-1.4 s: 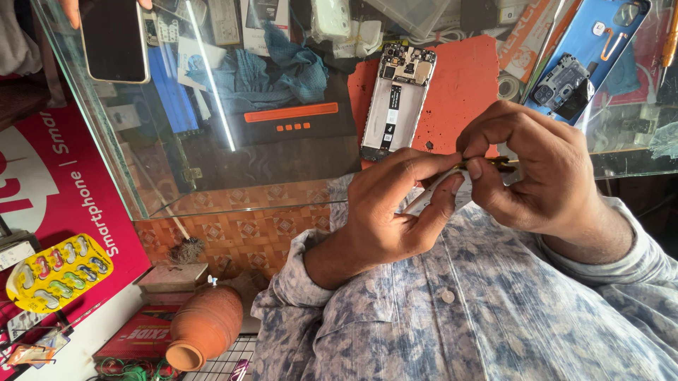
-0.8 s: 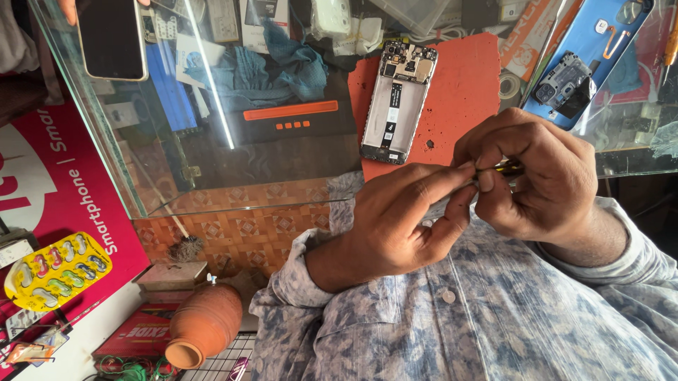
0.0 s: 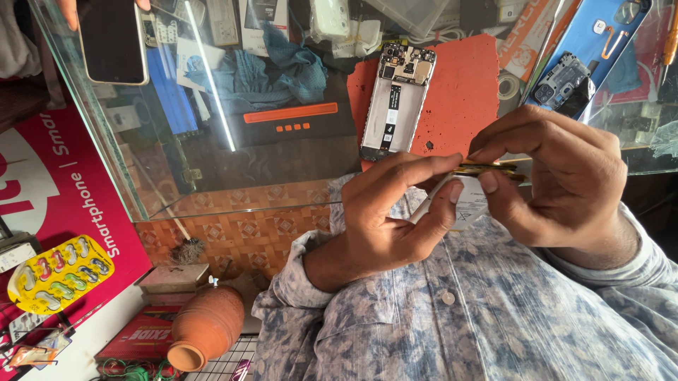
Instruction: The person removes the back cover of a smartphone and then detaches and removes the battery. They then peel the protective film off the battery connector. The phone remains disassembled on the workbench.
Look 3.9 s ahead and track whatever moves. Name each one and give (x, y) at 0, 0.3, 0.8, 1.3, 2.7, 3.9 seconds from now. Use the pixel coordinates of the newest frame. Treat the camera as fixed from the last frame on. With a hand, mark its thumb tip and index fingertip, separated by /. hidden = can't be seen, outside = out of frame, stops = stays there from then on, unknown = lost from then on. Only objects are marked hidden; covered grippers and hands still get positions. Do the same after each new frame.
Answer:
white phone battery: (466, 197) (458, 194) (456, 185) (458, 183) (443, 132) (448, 98)
left hand: (456, 189)/(452, 156) (464, 194)/(458, 168) (437, 174)/(428, 157) (442, 165)/(438, 160) (432, 146)/(418, 155) (408, 141)/(382, 109)
right hand: (484, 165)/(485, 149) (464, 166)/(487, 158) (492, 166)/(481, 148) (479, 150)/(474, 150) (452, 144)/(443, 127) (479, 87)/(497, 87)

